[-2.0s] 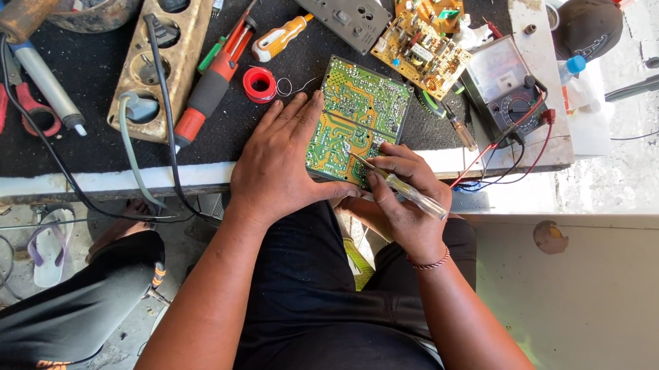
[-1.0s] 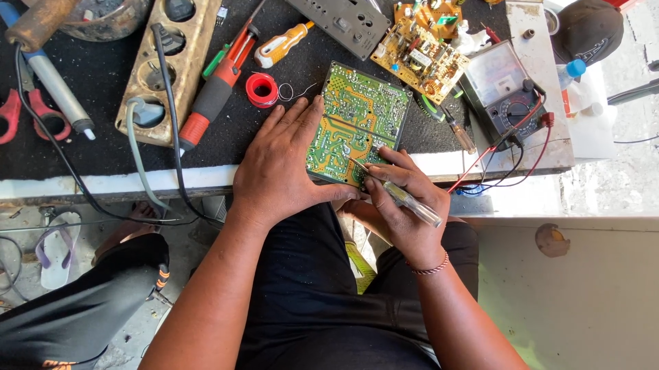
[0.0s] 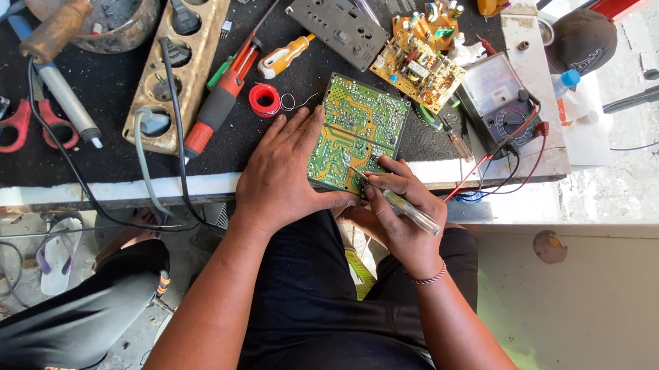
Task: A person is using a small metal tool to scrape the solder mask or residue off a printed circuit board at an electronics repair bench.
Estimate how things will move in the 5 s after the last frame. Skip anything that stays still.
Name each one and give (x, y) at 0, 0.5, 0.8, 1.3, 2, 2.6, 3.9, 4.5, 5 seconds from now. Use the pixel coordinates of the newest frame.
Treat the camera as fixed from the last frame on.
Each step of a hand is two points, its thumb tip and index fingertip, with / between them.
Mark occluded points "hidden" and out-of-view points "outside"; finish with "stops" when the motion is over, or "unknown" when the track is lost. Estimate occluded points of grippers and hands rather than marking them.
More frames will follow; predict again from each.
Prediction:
clear-handled small screwdriver: (402, 206) (401, 208) (396, 207) (402, 204) (384, 219) (373, 231) stops
right hand: (370, 189)/(371, 182) (370, 192)/(372, 188) (369, 191)/(368, 186) (371, 189)/(370, 184) (361, 209)/(361, 191) (350, 227)/(346, 207) (353, 219)/(346, 205) stops

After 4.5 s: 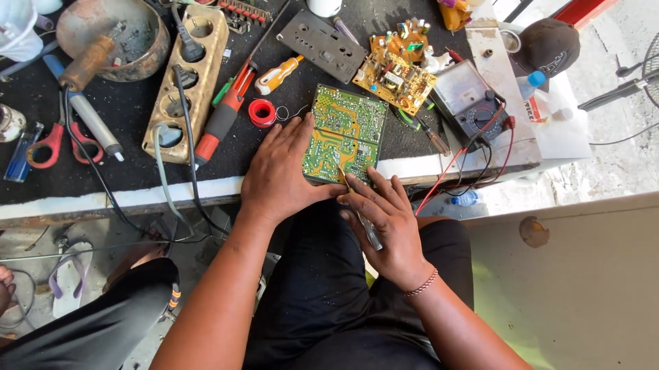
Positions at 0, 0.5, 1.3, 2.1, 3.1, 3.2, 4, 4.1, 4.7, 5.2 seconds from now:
clear-handled small screwdriver: (362, 214) (364, 214) (454, 214) (390, 170) (423, 138) (424, 139) (423, 137) (423, 136) (422, 141) (416, 146)
left hand: (343, 195)/(311, 114) (342, 194)/(312, 117) (344, 194)/(312, 112) (340, 191)/(320, 108) (337, 186)/(310, 104) (333, 186)/(309, 105) (320, 179)/(303, 117) (321, 180)/(304, 119) (308, 175)/(286, 100) (293, 153)/(278, 101)
right hand: (344, 214)/(338, 198) (344, 210)/(341, 197) (469, 222)/(442, 187) (357, 176)/(375, 149) (390, 131)/(416, 115) (388, 134)/(415, 116) (382, 138)/(415, 115) (381, 138)/(414, 115) (385, 136)/(412, 119) (379, 144)/(404, 124)

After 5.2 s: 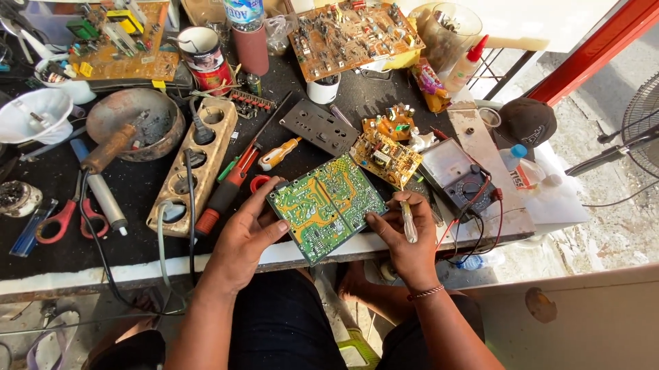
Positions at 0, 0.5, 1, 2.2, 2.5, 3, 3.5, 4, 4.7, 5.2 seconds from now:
clear-handled small screwdriver: (408, 218) (405, 221) (403, 225) (390, 217) stops
left hand: (288, 228)/(276, 179) (297, 220)/(264, 162) (300, 220)/(286, 163) (301, 216)/(287, 164) (295, 212)/(276, 167) (295, 213)/(278, 171) (304, 232)/(276, 171) (299, 235)/(278, 172) (301, 235)/(278, 171) (297, 231)/(281, 172)

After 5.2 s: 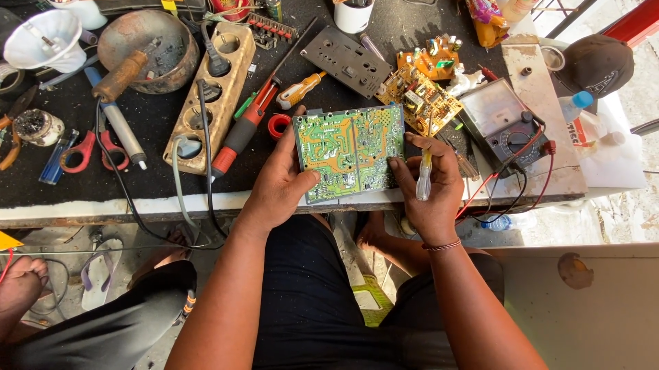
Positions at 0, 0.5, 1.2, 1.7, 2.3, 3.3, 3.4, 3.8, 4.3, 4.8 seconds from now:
green printed circuit board: (349, 153) (348, 155) (349, 155) (349, 156) (349, 151) (343, 140) stops
clear-handled small screwdriver: (425, 168) (424, 168) (424, 168) (424, 168) (446, 169) (373, 196) (374, 193) stops
left hand: (318, 175)/(303, 108) (316, 178)/(303, 109) (316, 175)/(302, 109) (322, 182)/(303, 111) (321, 164)/(294, 103) (313, 148)/(301, 110) stops
right hand: (395, 159)/(419, 140) (395, 160)/(418, 141) (395, 160)/(417, 141) (395, 160)/(417, 141) (432, 148)/(443, 127) (340, 184)/(346, 171) (340, 181)/(345, 171) stops

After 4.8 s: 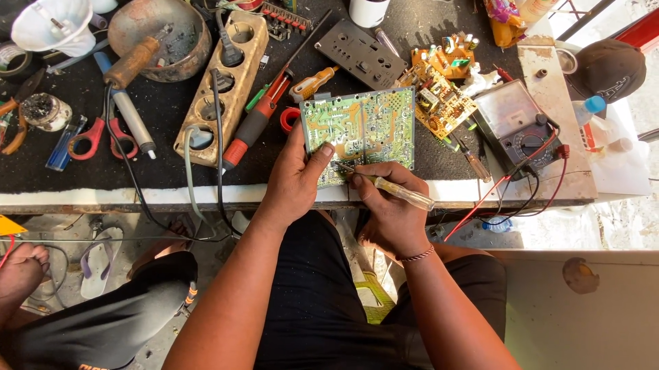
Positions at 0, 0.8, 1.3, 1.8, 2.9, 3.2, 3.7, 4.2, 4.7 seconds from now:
clear-handled small screwdriver: (392, 189) (395, 186) (393, 187) (402, 182) (442, 219) (421, 219) (412, 206) stops
left hand: (327, 145)/(313, 106) (329, 147)/(314, 107) (330, 146)/(314, 106) (331, 146)/(317, 107) (321, 147)/(310, 114) (319, 147)/(308, 118) (321, 146)/(310, 117) (319, 149)/(308, 119) (319, 153)/(307, 125)
right hand: (357, 176)/(360, 168) (358, 176)/(361, 169) (356, 179)/(359, 173) (364, 172)/(369, 167) (435, 214)/(429, 200) (405, 219)/(408, 193) (399, 209)/(408, 183) stops

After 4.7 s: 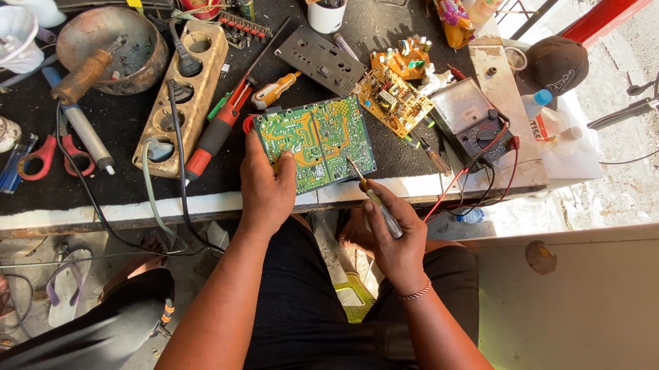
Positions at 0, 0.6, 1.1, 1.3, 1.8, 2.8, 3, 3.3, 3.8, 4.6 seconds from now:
clear-handled small screwdriver: (378, 202) (372, 212) (383, 209) (375, 214) (401, 213) (416, 158) stops
right hand: (367, 203)/(371, 179) (364, 215)/(368, 191) (372, 211)/(376, 188) (366, 215)/(368, 193) (375, 203)/(385, 188) (380, 157)/(394, 154) stops

